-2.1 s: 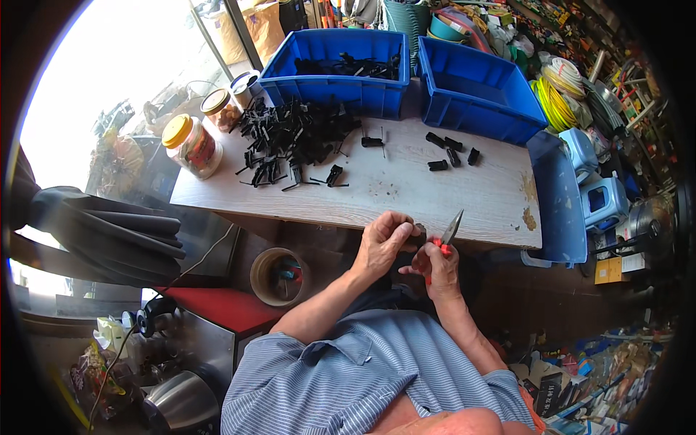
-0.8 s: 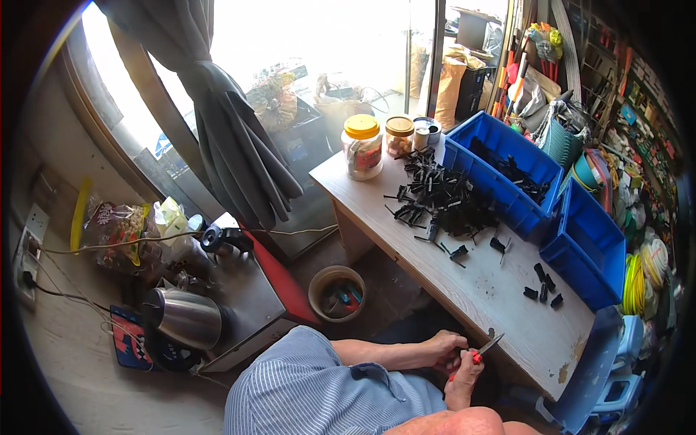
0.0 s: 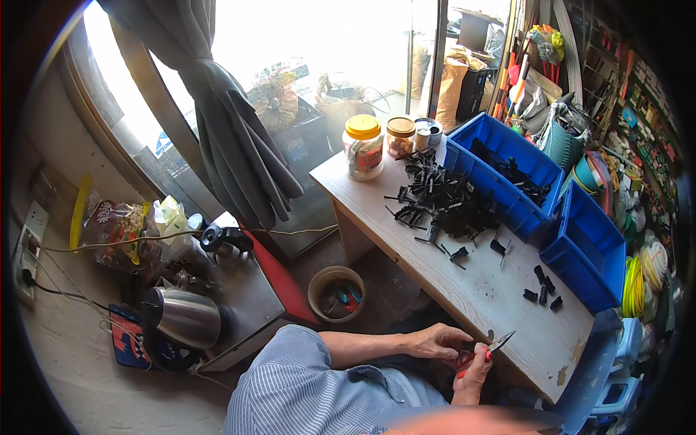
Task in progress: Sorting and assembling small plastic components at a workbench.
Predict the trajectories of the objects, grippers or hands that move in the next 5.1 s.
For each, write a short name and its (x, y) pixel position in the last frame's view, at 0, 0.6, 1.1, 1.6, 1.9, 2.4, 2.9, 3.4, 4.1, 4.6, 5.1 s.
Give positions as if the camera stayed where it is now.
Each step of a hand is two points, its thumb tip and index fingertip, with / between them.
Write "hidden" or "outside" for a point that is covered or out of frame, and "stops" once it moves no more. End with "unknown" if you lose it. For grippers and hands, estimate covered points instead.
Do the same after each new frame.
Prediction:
red-handled pliers: (492, 350) (491, 351) (488, 350) (477, 341) (475, 344) (474, 344) (474, 346) (483, 354) (483, 351) (492, 358) (498, 360)
black plastic clip: (467, 348) (473, 348) (489, 322) (493, 314) (491, 319) (492, 317) (491, 321) (522, 275) (531, 276) (547, 288) hidden
black plastic clip: (498, 247) (498, 247) (498, 247) (498, 247) (498, 247) (498, 247) (498, 247) (498, 247) (521, 264) (528, 291) (487, 338)
left hand: (457, 355)/(473, 338) (465, 354)/(470, 343) (486, 325)/(485, 318) (489, 316)/(489, 310) (489, 320)/(488, 312) (490, 322)/(488, 312) (490, 325)/(488, 315) (514, 264)/(514, 246) (522, 274)/(522, 270) (524, 295)/(524, 289) (480, 337)/(485, 340)
right hand: (479, 345)/(476, 346) (481, 345)/(478, 345) (479, 346)/(474, 345) (466, 339)/(467, 327) (465, 342)/(464, 332) (464, 340)/(462, 333) (457, 341)/(451, 342) (469, 353)/(465, 352) (472, 351)/(466, 353) (479, 354)/(472, 360) (487, 353)/(485, 344)

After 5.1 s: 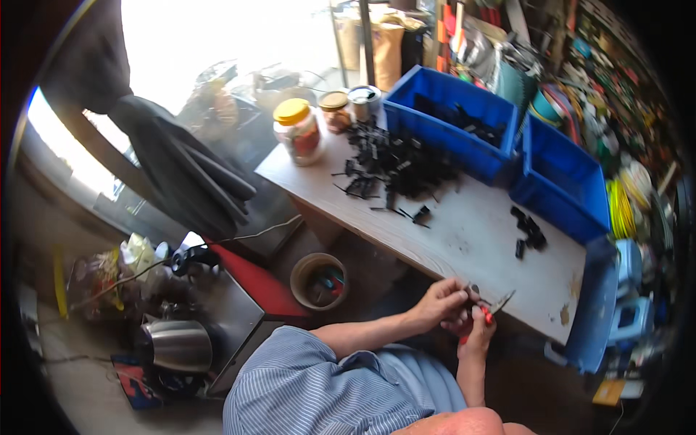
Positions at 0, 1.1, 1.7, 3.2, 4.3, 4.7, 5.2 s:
red-handled pliers: (492, 312) (481, 305) (475, 308) (482, 306) (464, 303) (465, 305) (479, 306)
black plastic clip: (471, 294) (461, 308) (454, 311) (466, 297) (476, 272) (476, 274) (493, 250)
left hand: (464, 293)/(471, 295) (463, 299)/(465, 303) (458, 299)/(457, 305) (457, 304)/(458, 294) (472, 277)/(470, 268) (472, 279)/(470, 270) (487, 258)/(490, 239)
right hand: (477, 308)/(474, 298) (464, 308)/(467, 299) (458, 309)/(458, 308) (472, 304)/(466, 301) (450, 301)/(450, 293) (447, 300)/(442, 303) (463, 306)/(458, 305)

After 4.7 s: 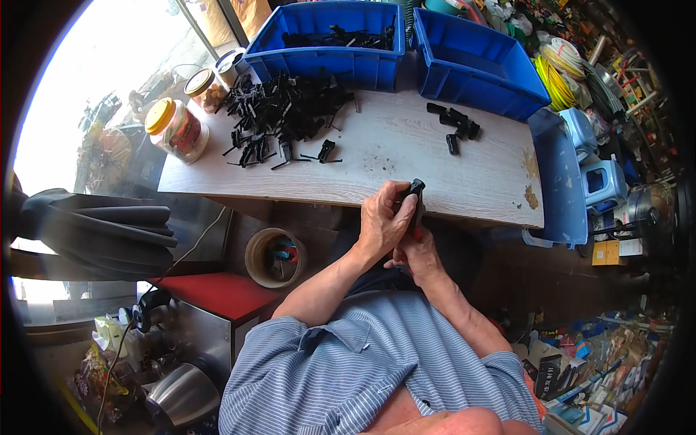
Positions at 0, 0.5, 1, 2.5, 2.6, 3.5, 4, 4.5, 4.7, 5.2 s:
red-handled pliers: (418, 225) (433, 220) (429, 222) (436, 219) (436, 220) (429, 224) (436, 218) (433, 218) stops
black plastic clip: (414, 189) (423, 158) (400, 140) stops
black plastic clip: (325, 151) (325, 151) (304, 153) (407, 215) (408, 217) (407, 235) (412, 228) (400, 235) (400, 239) (395, 214)
left hand: (412, 197)/(406, 188) (419, 168)/(414, 148) (342, 169)/(343, 158) (400, 210)/(401, 214) (400, 210)/(402, 215) (409, 222)/(410, 228) (402, 222)/(409, 220) (397, 251)/(405, 225) (403, 254)/(406, 228) (389, 220)/(385, 211)
right hand: (396, 227)/(393, 232) (416, 227)/(411, 227) (416, 231)/(410, 229) (417, 223)/(419, 213) (417, 224)/(419, 214) (411, 234)/(413, 231) (416, 222)/(418, 228) (416, 220)/(416, 223) (417, 222)/(416, 221) (413, 218)/(410, 227)

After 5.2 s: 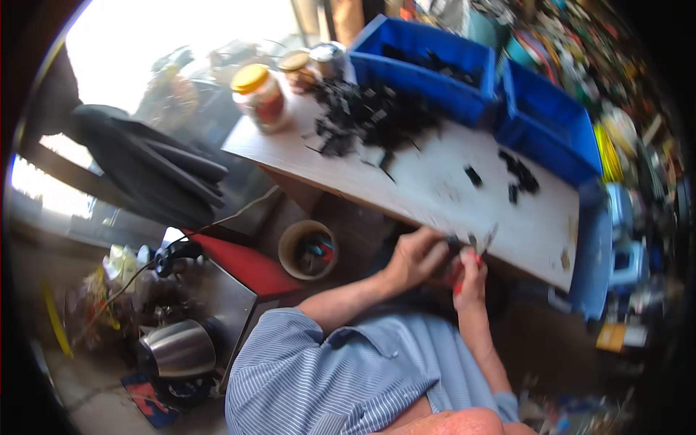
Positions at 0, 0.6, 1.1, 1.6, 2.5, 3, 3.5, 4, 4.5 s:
red-handled pliers: (481, 254) (458, 258) (456, 258) (461, 255) (469, 259) (481, 268) (479, 266) (486, 263) (477, 260)
black plastic clip: (473, 176) (473, 176) (473, 176) (473, 176) (477, 178) (510, 193) stops
black plastic clip: (454, 244) (462, 225) (464, 226) (471, 222) (466, 181) hidden hidden hidden hidden
black plastic clip: (386, 160) (386, 160) (386, 160) (386, 160) (386, 160) (386, 160) (413, 172) (463, 262) (452, 261)
left hand: (445, 248)/(444, 238) (458, 229)/(456, 221) (460, 230)/(456, 223) (468, 228)/(463, 220) (471, 189)/(468, 181) (476, 185)/(475, 167) (411, 179)/(406, 173) (458, 266)/(463, 255) (443, 256)/(439, 237)
right hand: (465, 252)/(460, 260) (444, 261)/(440, 253) (439, 260)/(436, 254) (447, 257)/(437, 261) (456, 261)/(450, 263) (464, 271)/(461, 268) (464, 268)/(461, 269) (470, 262)/(468, 261) (460, 262)/(461, 259)

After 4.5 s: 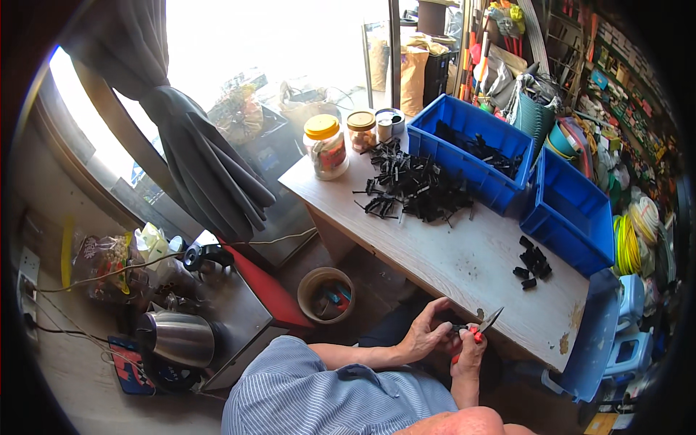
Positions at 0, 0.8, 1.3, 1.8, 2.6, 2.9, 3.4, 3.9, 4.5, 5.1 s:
red-handled pliers: (481, 331) (476, 332) (474, 336) (481, 329) (475, 331) (475, 330) (460, 332) stops
black plastic clip: (457, 327) (456, 331) (453, 333) (455, 327) (452, 335) (453, 322) (464, 304) (473, 303) stops
left hand: (450, 322)/(450, 305) (458, 323)/(454, 333) (457, 325)/(455, 334) (439, 335)/(457, 321) (445, 346)/(453, 330) (445, 330)/(447, 319) (456, 310)/(456, 303) (468, 308)/(464, 303) stops
right hand: (465, 330)/(466, 328) (458, 331)/(461, 333) (458, 331)/(459, 340) (466, 323)/(462, 329) (461, 327)/(458, 331) (464, 328)/(457, 336) (446, 336)/(444, 329) (447, 332)/(446, 325) stops

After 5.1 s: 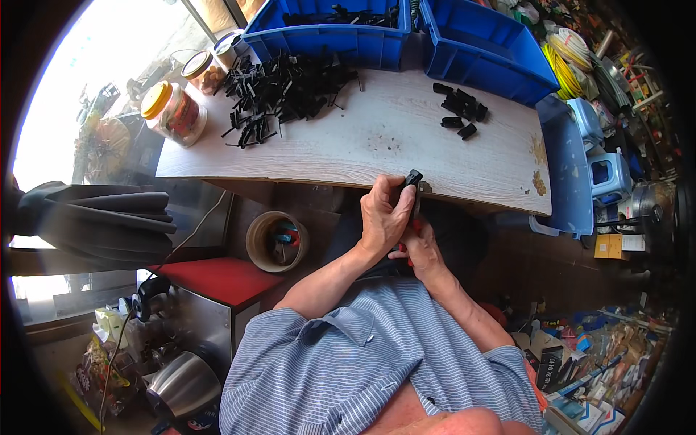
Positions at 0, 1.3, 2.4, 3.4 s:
red-handled pliers: (415, 214) (436, 214) (447, 214) (442, 209)
left hand: (411, 187)/(402, 185) (353, 116)/(337, 96) (420, 206)/(422, 184) (420, 206)/(418, 217)
right hand: (401, 220)/(396, 214) (423, 222)/(418, 225) (431, 212)/(422, 207) (423, 218)/(422, 214)

